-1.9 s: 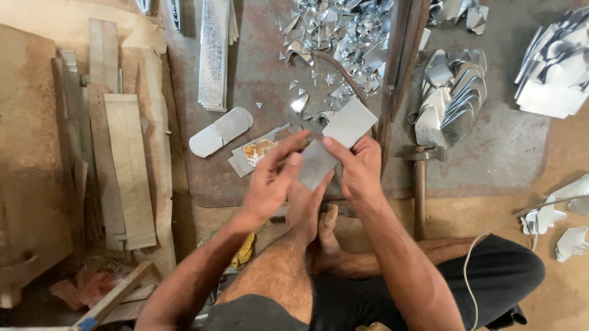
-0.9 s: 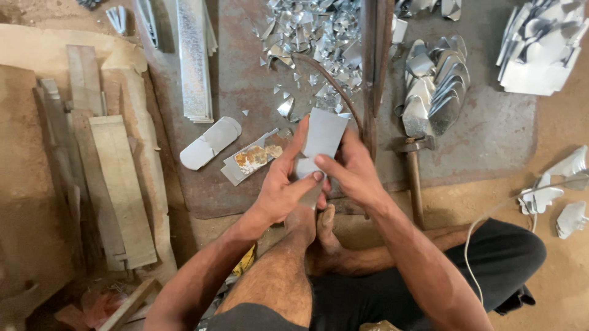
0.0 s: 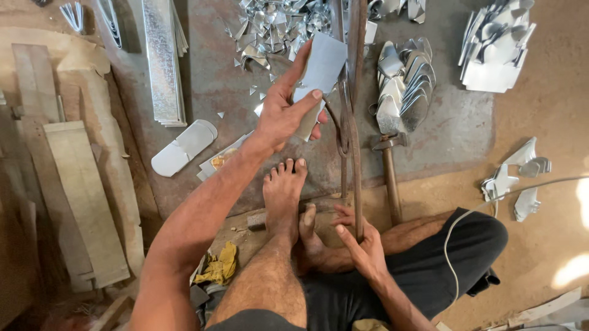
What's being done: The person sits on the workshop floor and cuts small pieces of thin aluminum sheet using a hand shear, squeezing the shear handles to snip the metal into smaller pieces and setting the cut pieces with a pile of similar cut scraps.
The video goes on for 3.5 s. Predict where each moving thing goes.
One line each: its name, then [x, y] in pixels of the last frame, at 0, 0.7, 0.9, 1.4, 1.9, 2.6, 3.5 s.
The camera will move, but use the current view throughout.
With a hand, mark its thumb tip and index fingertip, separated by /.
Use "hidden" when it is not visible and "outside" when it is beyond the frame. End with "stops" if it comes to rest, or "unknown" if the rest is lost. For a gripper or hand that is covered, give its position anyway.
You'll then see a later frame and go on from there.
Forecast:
notched aluminum sheet stack: [318, 85] [318, 84] [317, 80] [315, 78] [313, 76] [311, 79] [307, 62]
large iron hand shear: [351, 106] [349, 105] [349, 101] [348, 93] [349, 95] [344, 104] [342, 103]
left hand: [319, 94]/[308, 43] [320, 94]/[310, 42] [319, 91]/[310, 39] [318, 89]/[315, 33] [315, 90]/[314, 31] [311, 92]/[313, 34] [315, 101]/[275, 29]
right hand: [339, 231]/[336, 224] [340, 226]/[340, 206] [340, 220]/[341, 197] [343, 221]/[342, 199] [337, 218]/[336, 199] [340, 226]/[334, 209] [341, 219]/[339, 195]

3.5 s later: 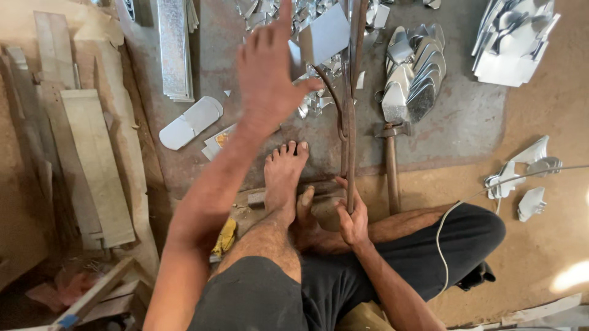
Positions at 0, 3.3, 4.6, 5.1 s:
notched aluminum sheet stack: [313, 41] [317, 34] [306, 111] [302, 98]
large iron hand shear: [350, 87] [346, 87] [348, 68] [348, 68]
left hand: [319, 82]/[281, 5] [315, 9]/[315, 4] [290, 111]/[299, 91] [306, 109]/[288, 68]
right hand: [339, 204]/[340, 180] [336, 201]/[353, 175] [313, 149]/[311, 154] [304, 139]/[301, 141]

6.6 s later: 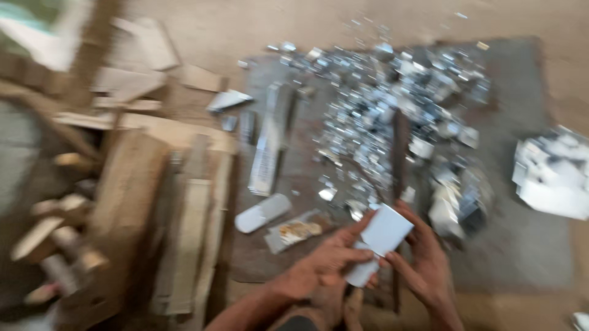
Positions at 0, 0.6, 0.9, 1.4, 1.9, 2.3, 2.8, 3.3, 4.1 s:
notched aluminum sheet stack: [377, 243] [358, 169] [372, 182] [374, 182] [372, 175] [370, 174] [369, 173] stops
large iron hand shear: [399, 188] [400, 202] [404, 209] [404, 207] [404, 200] stops
left hand: [369, 254]/[375, 213] [360, 179]/[355, 140] [371, 193]/[370, 151] [374, 194]/[373, 153] [371, 189]/[375, 147] [369, 188]/[376, 145] [370, 186]/[377, 144] [369, 184]/[379, 142] [363, 184]/[381, 146]
right hand: [388, 254]/[404, 212] [381, 311]/[407, 287] outside/[381, 328] outside/[382, 319] [391, 316]/[397, 292] [386, 315]/[398, 291] [390, 314]/[402, 290] [387, 318]/[403, 286] [393, 324]/[395, 297]

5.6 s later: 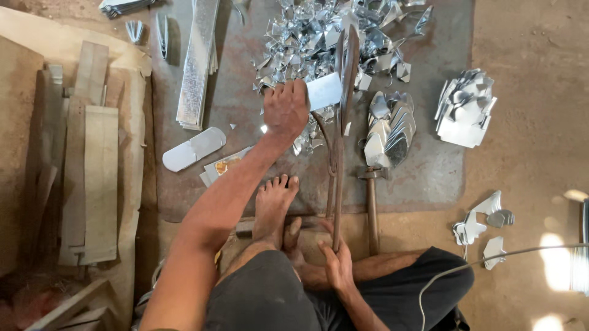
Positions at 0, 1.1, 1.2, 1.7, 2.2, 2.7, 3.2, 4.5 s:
notched aluminum sheet stack: [313, 95] [313, 87] [314, 85] [315, 87] [312, 89] [316, 85] [297, 135] [201, 143]
large iron hand shear: [339, 133] [335, 130] [335, 129] [334, 134] [333, 135] [332, 138] [335, 122] [335, 122]
left hand: [301, 91]/[299, 91] [303, 79]/[299, 77] [302, 76]/[298, 74] [304, 74]/[301, 72] [310, 73]/[305, 70] [317, 69]/[312, 65] [305, 165]/[296, 152] [207, 157]/[191, 133]
right hand: [322, 241]/[325, 219] [318, 234]/[334, 208] [319, 234]/[335, 209] [318, 238]/[334, 213] [319, 239]/[332, 212] [318, 237]/[335, 211] [326, 201]/[348, 178] [323, 189]/[320, 182]

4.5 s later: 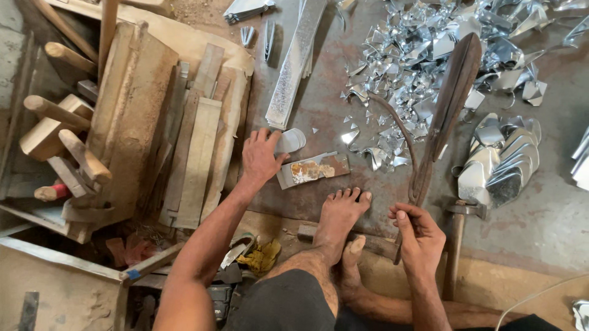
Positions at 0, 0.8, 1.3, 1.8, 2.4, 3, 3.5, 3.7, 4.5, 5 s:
rusty metal template with backing sheets: [313, 170] [320, 169] [309, 170] [368, 187] [357, 192] [374, 198] [307, 158] [291, 159] [318, 153] [351, 187]
plain rectangular aluminum sheet: hidden hidden hidden [314, 168] [314, 168] [314, 168] [314, 168] [315, 168] [333, 169] [356, 185]
left hand: [287, 157]/[278, 131] [314, 172]/[315, 160] [319, 172]/[318, 156] [357, 206]/[371, 179] [340, 212]/[358, 191] [372, 224]/[386, 175] [317, 185]/[306, 140] [298, 180]/[290, 138] [314, 174]/[316, 130] [351, 204]/[364, 167]
right hand: [401, 214]/[400, 205] [398, 212]/[396, 204] [385, 191]/[384, 184] [371, 189]/[397, 158] [353, 192]/[364, 165] [373, 193]/[386, 153] [337, 173]/[354, 154] [315, 177]/[344, 156] [349, 171]/[351, 165] [366, 191]/[395, 148]

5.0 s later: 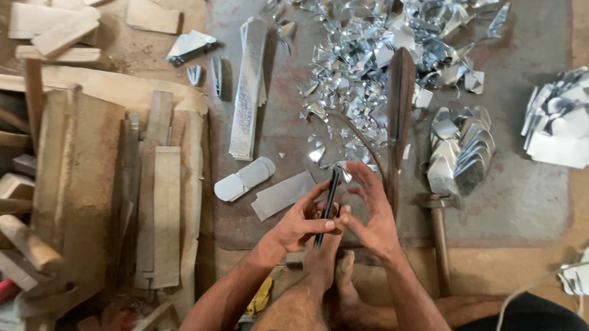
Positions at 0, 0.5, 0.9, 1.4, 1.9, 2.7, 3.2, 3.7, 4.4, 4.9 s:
large iron hand shear: [395, 152] [395, 152] [395, 152] [395, 152] [395, 152] [395, 152] [395, 152] [394, 167] [397, 168] [397, 161]
rusty metal template with backing sheets: [327, 207] [354, 216] [350, 219] [363, 227] [366, 227] [395, 209] [397, 208] [364, 45] [394, 100] [389, 104]
plain rectangular aluminum sheet: [329, 207] [359, 216] [354, 219] [367, 227] [370, 227] hidden hidden hidden hidden hidden
left hand: [330, 226]/[335, 183] [354, 241]/[359, 191] [356, 240]/[362, 191] [368, 244]/[374, 200] [375, 253]/[378, 198] [374, 248]/[394, 171] [384, 235]/[396, 183] [360, 70]/[368, 6] [387, 116]/[401, 73] [387, 118]/[403, 74]
right hand: [339, 212]/[358, 163] [349, 218]/[357, 171] [355, 236]/[375, 165] [345, 277]/[364, 198] [343, 274]/[370, 208] [390, 205]/[395, 191] [386, 208]/[385, 207] [373, 275]/[392, 256] [371, 278]/[375, 256] [375, 264]/[390, 244]

